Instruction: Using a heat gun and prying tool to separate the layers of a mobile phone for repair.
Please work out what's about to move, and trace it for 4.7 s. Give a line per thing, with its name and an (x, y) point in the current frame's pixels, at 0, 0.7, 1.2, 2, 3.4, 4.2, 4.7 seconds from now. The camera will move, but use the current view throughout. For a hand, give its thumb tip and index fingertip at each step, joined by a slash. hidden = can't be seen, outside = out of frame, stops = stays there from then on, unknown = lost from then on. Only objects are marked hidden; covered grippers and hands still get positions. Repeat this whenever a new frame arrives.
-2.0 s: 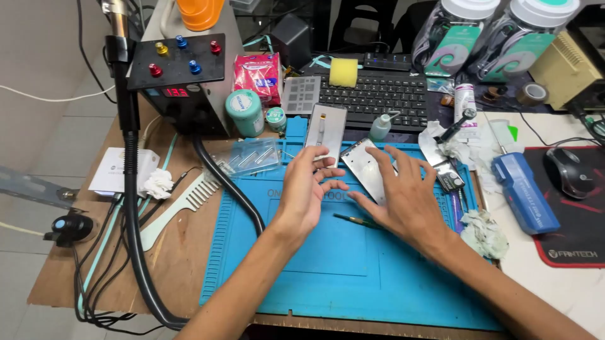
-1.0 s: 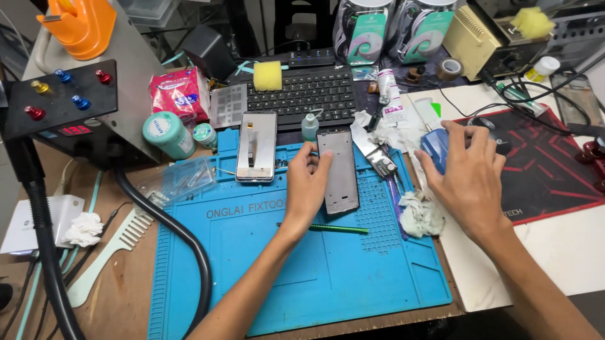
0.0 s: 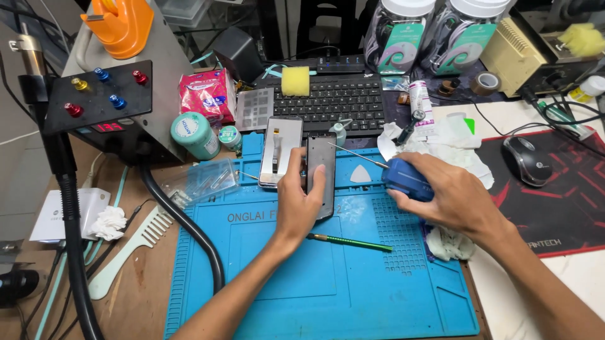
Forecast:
blue rotary glue remover tool with metal rod: (411, 180) (420, 197) stops
left hand: (321, 167)/(320, 155) (323, 176)/(320, 145) stops
right hand: (392, 193)/(395, 158) (406, 217)/(408, 175) (406, 218)/(404, 176) (407, 219)/(406, 180) stops

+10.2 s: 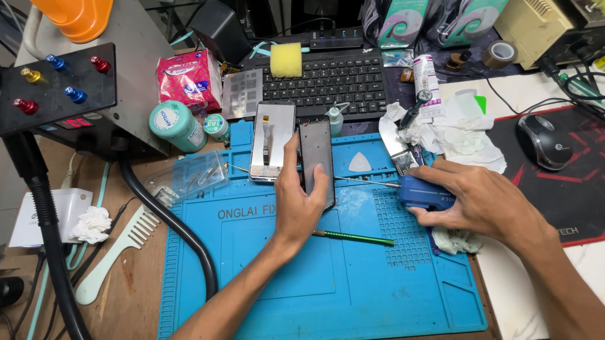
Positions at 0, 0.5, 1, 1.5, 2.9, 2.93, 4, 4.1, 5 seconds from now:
phone frame with silver inner plate: (318, 161) (319, 161) (320, 162) (330, 177) (336, 188) stops
left hand: (319, 167)/(308, 131) (319, 166)/(310, 131) (321, 167)/(312, 132) (323, 168)/(305, 130) (328, 171)/(332, 172) (328, 171)/(331, 172) (330, 181)/(331, 181) (329, 180)/(328, 182) (331, 176)/(323, 181)

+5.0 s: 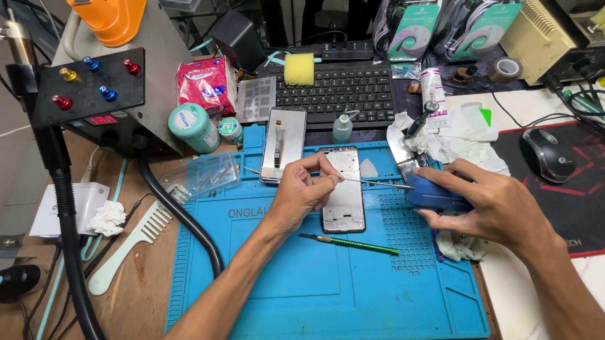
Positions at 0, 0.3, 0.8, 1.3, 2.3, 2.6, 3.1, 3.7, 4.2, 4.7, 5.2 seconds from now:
phone frame with silver inner plate: (342, 191) (342, 191) (342, 191) (342, 191) (342, 191) (342, 188) (347, 190) (353, 184) (320, 159) (325, 163) (329, 163)
left hand: (338, 180)/(330, 184) (347, 179)/(336, 177) (350, 185)/(336, 186) (343, 203)/(330, 202) (312, 161)/(299, 164) (347, 189)/(325, 164) (356, 203)/(323, 147) (352, 189)/(334, 189) (323, 164)/(318, 167) (330, 172)/(322, 176) (332, 175)/(325, 179)
right hand: (425, 213)/(420, 172) (423, 215)/(417, 173) (423, 213)/(415, 174) (425, 213)/(416, 179) (432, 203)/(432, 166) (430, 203)/(432, 167) (429, 206)/(427, 168) (427, 209)/(428, 168) (422, 212)/(417, 172) stops

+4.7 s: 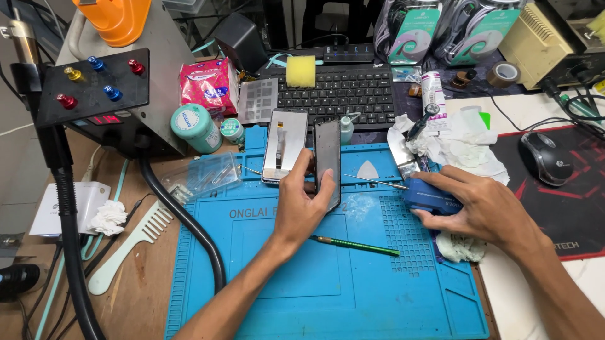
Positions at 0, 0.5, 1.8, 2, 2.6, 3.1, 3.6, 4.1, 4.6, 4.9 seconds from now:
phone frame with silver inner plate: (327, 163) (331, 163) (329, 164) (329, 164) (332, 166) (346, 189) stops
left hand: (332, 172)/(324, 176) (334, 175)/(326, 179) (330, 171)/(320, 179) (331, 171)/(319, 180) (327, 163)/(331, 160) (335, 169)/(328, 201) (332, 175)/(330, 173) (337, 177)/(338, 175) stops

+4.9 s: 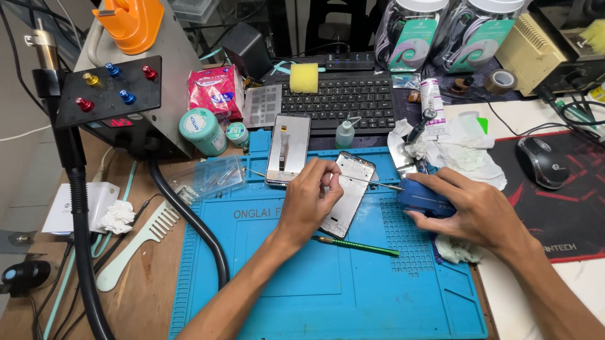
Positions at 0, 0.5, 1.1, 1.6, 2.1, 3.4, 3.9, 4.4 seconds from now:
blue rotary glue remover tool with metal rod: (426, 199) (431, 203) (429, 196) (421, 194) (420, 194) (425, 193) (448, 183) (490, 159)
left hand: (334, 180)/(338, 178) (340, 178)/(341, 184) (337, 179)/(340, 180) (330, 180)/(329, 185) (328, 183)/(326, 187) (316, 168)/(315, 173) (349, 182)/(335, 189) (387, 202)/(379, 201)
right hand: (413, 215)/(410, 176) (416, 219)/(411, 180) (415, 210)/(414, 175) (409, 207)/(407, 172) (407, 208)/(404, 172) (410, 205)/(410, 167) (425, 195)/(438, 156) (466, 158)/(496, 139)

